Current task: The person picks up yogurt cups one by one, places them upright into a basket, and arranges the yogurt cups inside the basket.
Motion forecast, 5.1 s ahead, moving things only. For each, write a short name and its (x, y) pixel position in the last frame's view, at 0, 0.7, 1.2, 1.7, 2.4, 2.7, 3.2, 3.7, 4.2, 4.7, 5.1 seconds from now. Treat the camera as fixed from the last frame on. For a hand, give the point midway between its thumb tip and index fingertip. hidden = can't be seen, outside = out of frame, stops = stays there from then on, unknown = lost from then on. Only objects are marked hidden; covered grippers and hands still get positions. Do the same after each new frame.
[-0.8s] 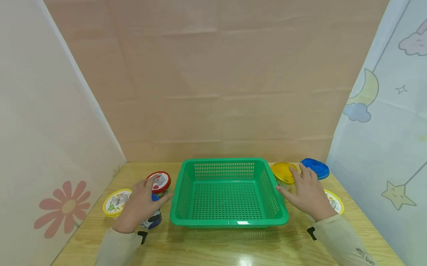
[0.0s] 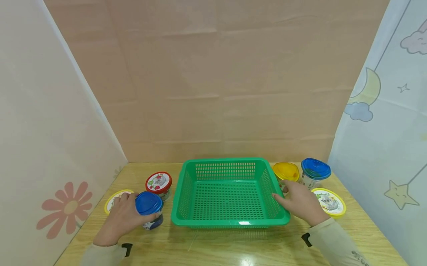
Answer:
yogurt cup with blue lid: (150, 210) (152, 210) (152, 206) (156, 189) (176, 170) (184, 167) (196, 168) (202, 174) (202, 178) stops
left hand: (149, 209) (150, 208) (150, 203) (153, 186) (174, 166) (184, 161) (197, 163) (202, 168) (203, 171) stops

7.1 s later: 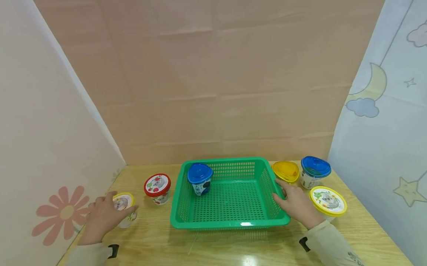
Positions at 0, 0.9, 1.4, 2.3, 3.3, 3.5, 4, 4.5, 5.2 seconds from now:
yellow-rimmed koala yogurt cup: (122, 209) (121, 210) (122, 209) (124, 210) (127, 206) (129, 203) (138, 196) (154, 188) (179, 183)
left hand: (125, 201) (117, 206) (117, 205) (121, 206) (125, 204) (127, 201) (138, 193) (154, 184) (181, 180)

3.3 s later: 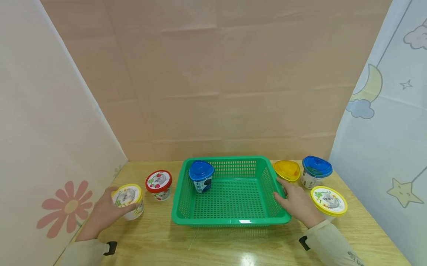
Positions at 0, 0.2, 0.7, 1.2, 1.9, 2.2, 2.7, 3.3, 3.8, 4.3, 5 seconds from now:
yellow-rimmed koala yogurt cup: (129, 202) (131, 199) (140, 192) (155, 185) (180, 180) (187, 182) (192, 186) (195, 197) (197, 199) (197, 201) (198, 202)
left hand: (127, 199) (129, 197) (140, 189) (155, 181) (183, 177) (191, 178) (194, 183) (197, 194) (199, 198) (200, 196) (201, 201)

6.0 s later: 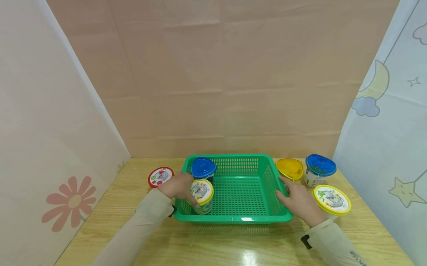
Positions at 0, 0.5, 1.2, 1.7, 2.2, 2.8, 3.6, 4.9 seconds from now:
red-rimmed koala yogurt cup: (161, 179) (161, 179) (161, 179) (161, 179) (163, 182) (163, 182) (164, 179) (172, 160)
left hand: (199, 199) (199, 198) (192, 177) (170, 172) (162, 177) (163, 179) (165, 175) (174, 156)

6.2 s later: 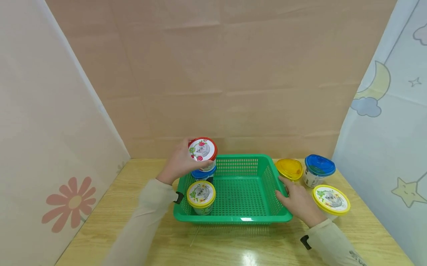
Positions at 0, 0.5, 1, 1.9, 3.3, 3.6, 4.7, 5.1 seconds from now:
red-rimmed koala yogurt cup: (203, 154) (218, 157) (228, 161) (230, 169) (229, 176) stops
left hand: (206, 151) (222, 153) (233, 160) (235, 168) (235, 173) (233, 174) stops

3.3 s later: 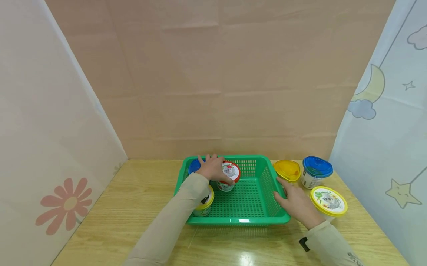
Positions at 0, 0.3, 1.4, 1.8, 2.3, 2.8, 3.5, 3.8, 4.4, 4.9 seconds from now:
left hand: (233, 174) (231, 175) (229, 175) (230, 175) (229, 174) (229, 175) (208, 157) (185, 168) (181, 185) (182, 184)

